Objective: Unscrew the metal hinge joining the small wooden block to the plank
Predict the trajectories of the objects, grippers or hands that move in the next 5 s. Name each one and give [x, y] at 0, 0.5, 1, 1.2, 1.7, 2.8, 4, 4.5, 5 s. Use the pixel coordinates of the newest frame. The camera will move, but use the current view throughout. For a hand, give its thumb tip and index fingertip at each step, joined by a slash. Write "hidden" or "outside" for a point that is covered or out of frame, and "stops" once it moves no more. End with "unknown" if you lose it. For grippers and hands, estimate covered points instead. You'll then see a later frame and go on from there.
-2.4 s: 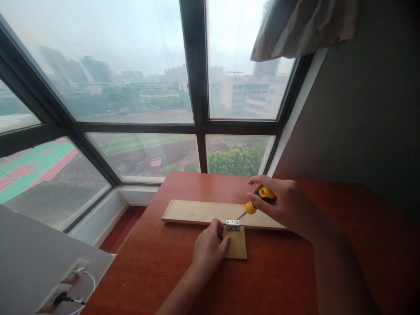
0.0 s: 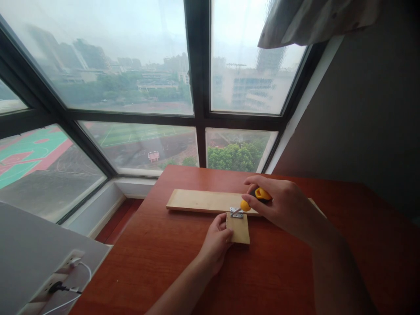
right hand: [246, 195]/[243, 185] [246, 194]/[243, 182] [243, 190]/[240, 174] [250, 194]/[239, 175] [250, 191]/[242, 173] [247, 190]/[243, 178] [245, 189]/[246, 176] [249, 197]/[241, 176] [251, 196]/[242, 179]

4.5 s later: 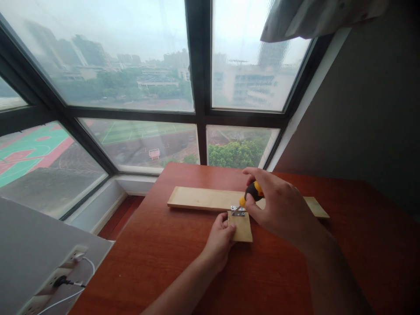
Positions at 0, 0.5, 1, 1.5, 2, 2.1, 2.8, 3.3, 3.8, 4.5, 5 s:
right hand: [251, 194]/[243, 173] [253, 193]/[244, 176] [249, 187]/[245, 178] [248, 188]/[242, 178] [242, 191]/[239, 176] [245, 192]/[239, 176] [242, 195]/[239, 180] [242, 192]/[241, 180] [244, 190]/[240, 179] [248, 195]/[240, 178] [247, 195]/[239, 177]

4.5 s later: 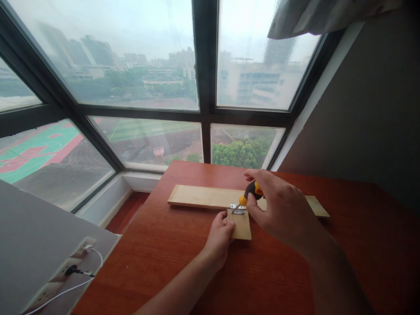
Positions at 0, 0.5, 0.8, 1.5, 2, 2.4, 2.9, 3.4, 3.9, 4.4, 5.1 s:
right hand: [252, 193]/[244, 176] [250, 193]/[243, 175] [246, 187]/[245, 176] [249, 193]/[242, 175] [250, 193]/[241, 177] [245, 193]/[242, 177] [243, 190]/[242, 174] [247, 190]/[240, 167] [248, 187]/[245, 168] [249, 188]/[246, 173] [247, 192]/[244, 172]

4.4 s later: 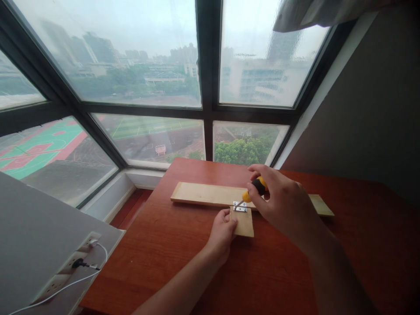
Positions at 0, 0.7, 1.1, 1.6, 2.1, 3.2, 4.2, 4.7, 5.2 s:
yellow and black screwdriver: [250, 193] [248, 191] [253, 189] [246, 187] [246, 186] [248, 187] [246, 183] stops
right hand: [252, 186]/[249, 171] [250, 189]/[248, 169] [250, 182]/[259, 169] [249, 181]/[247, 160] [246, 179]/[248, 159] [252, 180]/[247, 159] [245, 170]/[245, 162] [244, 170]/[250, 165] [243, 169]/[251, 159]

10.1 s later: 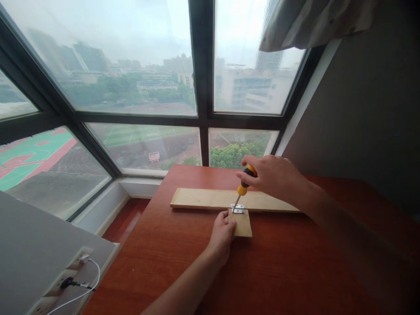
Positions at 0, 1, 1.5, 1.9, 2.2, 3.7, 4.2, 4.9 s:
right hand: [239, 173]/[246, 168] [244, 172]/[247, 166] [242, 172]/[248, 167] [244, 181]/[237, 163] [241, 173]/[247, 168] [244, 175]/[244, 159] [245, 179]/[239, 160] [242, 175]/[246, 162]

